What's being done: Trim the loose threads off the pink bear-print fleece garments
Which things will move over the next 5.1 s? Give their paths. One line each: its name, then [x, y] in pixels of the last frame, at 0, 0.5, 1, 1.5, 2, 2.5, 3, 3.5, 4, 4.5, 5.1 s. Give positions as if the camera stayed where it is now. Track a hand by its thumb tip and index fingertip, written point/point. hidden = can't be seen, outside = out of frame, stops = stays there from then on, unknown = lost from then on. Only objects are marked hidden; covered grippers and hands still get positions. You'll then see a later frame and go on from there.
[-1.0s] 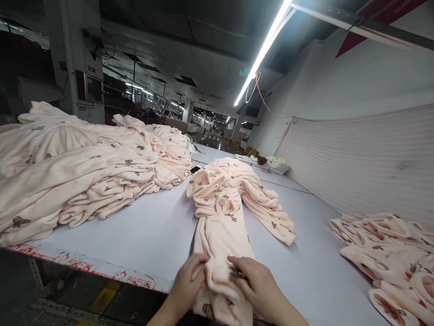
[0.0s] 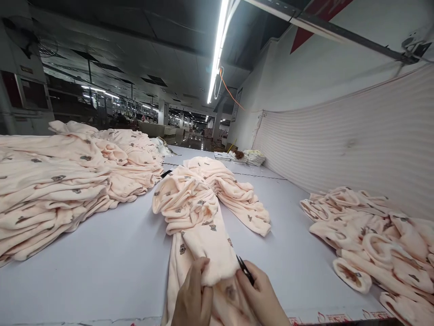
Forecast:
black thread snips: [245, 271] [229, 277] [232, 274] [230, 271] [223, 275] [202, 304] [214, 297] [218, 270] [215, 277] [222, 272] [222, 274]
bundle of pink bear-print fleece garments: [207, 217] [206, 218] [205, 220] [205, 219] [204, 221] [203, 223] [199, 221] stops
left hand: [205, 280]/[210, 264] [196, 287]/[209, 282] [198, 287]/[207, 279] [204, 270]/[208, 258] [206, 268]/[210, 252] [195, 262]/[198, 255] [179, 305]/[181, 310] [192, 287]/[202, 285] [192, 279]/[202, 265] [192, 268]/[208, 259] [195, 254]/[219, 252]
right hand: [236, 270]/[234, 276] [230, 279]/[222, 279] [232, 285]/[226, 272] [228, 274]/[219, 260] [226, 278]/[219, 268] [208, 318]/[200, 314] [217, 304]/[207, 298] [224, 272]/[220, 272] [212, 281]/[206, 277] [217, 273]/[211, 269] [225, 273]/[218, 268]

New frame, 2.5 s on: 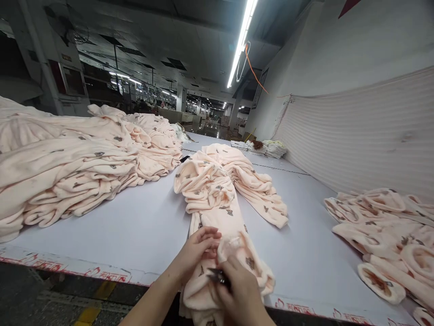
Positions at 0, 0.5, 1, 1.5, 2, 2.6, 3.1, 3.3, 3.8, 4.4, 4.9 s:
black thread snips: [219, 276] [232, 273] [235, 251] [233, 256] [240, 253] [240, 255] [259, 270] [241, 250] [233, 285] [258, 247] [253, 256]
left hand: [215, 240]/[217, 234] [199, 272]/[202, 277] [212, 261]/[220, 260] [212, 254]/[221, 244] [212, 245]/[227, 239] [215, 233]/[238, 234] [233, 232]/[241, 225] [232, 240]/[239, 229] [230, 224]/[232, 217] [225, 267]/[220, 257] [237, 280]/[230, 264]
right hand: [224, 289]/[216, 284] [234, 279]/[225, 273] [241, 253]/[237, 252] [230, 259]/[225, 254] [235, 253]/[229, 248] [243, 254]/[236, 249] [251, 272]/[248, 265] [247, 254]/[241, 243] [230, 291]/[223, 285] [259, 253]/[250, 246] [260, 260]/[253, 253]

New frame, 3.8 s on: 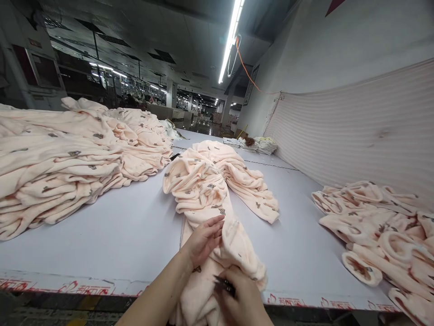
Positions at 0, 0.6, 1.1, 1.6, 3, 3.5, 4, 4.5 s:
black thread snips: [225, 285] [250, 245] [245, 254] [237, 265] [234, 257] [233, 263] [209, 311] [240, 273]
left hand: [222, 223]/[224, 215] [217, 268]/[211, 258] [229, 281]/[223, 264] [232, 275]/[230, 259] [219, 260]/[220, 245] [225, 259]/[228, 242] [214, 241]/[216, 234] [209, 282]/[210, 284]
right hand: [222, 292]/[215, 286] [251, 251]/[243, 245] [253, 258]/[245, 251] [248, 269]/[238, 265] [235, 259]/[226, 254] [238, 262]/[229, 254] [218, 313]/[212, 307] [243, 278]/[232, 270]

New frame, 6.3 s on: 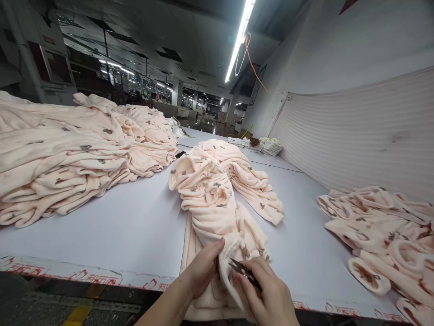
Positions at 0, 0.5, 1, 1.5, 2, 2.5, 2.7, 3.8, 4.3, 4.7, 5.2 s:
black thread snips: [243, 270] [239, 272] [239, 222] [233, 253] [240, 257] [243, 259] [243, 258] [220, 291] [238, 271] [235, 274] [238, 258]
left hand: [224, 237]/[238, 239] [220, 224]/[230, 224] [221, 264]/[220, 257] [222, 253]/[217, 247] [224, 249]/[220, 243] [217, 239]/[217, 230] [218, 239]/[218, 230] [220, 233]/[222, 229] [219, 268]/[218, 259] [214, 265]/[208, 246] [210, 249]/[217, 257]
right hand: [243, 267]/[240, 264] [236, 282]/[229, 261] [238, 228]/[234, 219] [234, 257]/[228, 257] [243, 260]/[235, 252] [242, 264]/[235, 251] [239, 260]/[232, 251] [229, 301]/[221, 290] [229, 277]/[228, 271] [237, 279]/[230, 270] [233, 262]/[229, 252]

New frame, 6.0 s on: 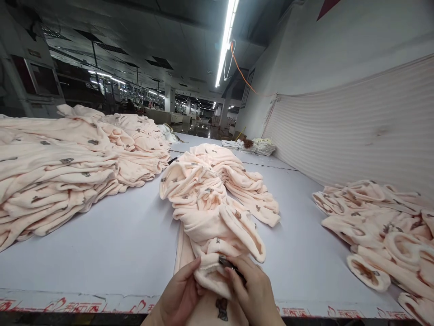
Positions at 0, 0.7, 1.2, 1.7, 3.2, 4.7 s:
black thread snips: [231, 266] [215, 304] [227, 282] [219, 288] [221, 273] [213, 254]
left hand: [203, 257]/[213, 256] [178, 306]/[177, 302] [196, 292]/[196, 293] [194, 289]/[195, 285] [198, 262]/[213, 254] [181, 278]/[187, 282]
right hand: [232, 270]/[224, 259] [211, 306]/[206, 308] [232, 291]/[223, 284] [215, 294]/[210, 282] [224, 274]/[218, 265] [214, 259]/[212, 257]

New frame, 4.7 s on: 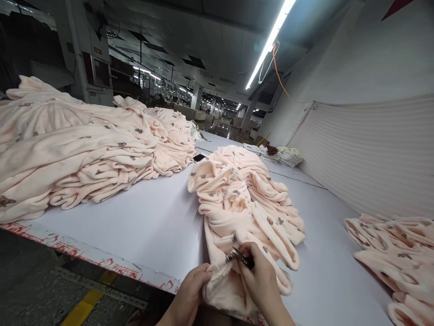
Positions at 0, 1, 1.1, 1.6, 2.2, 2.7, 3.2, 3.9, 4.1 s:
black thread snips: [241, 257] [234, 269] [235, 265] [275, 263] [245, 256] [247, 256] [237, 259] [244, 260] [246, 243]
left hand: [214, 272]/[219, 277] [209, 247]/[236, 256] [209, 247]/[236, 256] [233, 211]/[259, 228] [236, 275]/[230, 264] [225, 255]/[225, 256] [221, 255]/[222, 259] [223, 256]/[225, 253] [223, 249]/[228, 253]
right hand: [242, 262]/[240, 260] [237, 274]/[233, 266] [239, 271]/[233, 267] [254, 259]/[254, 261] [238, 253]/[235, 259] [256, 265]/[245, 257] [239, 260]/[233, 256] [249, 265]/[240, 252] [251, 247]/[246, 245]

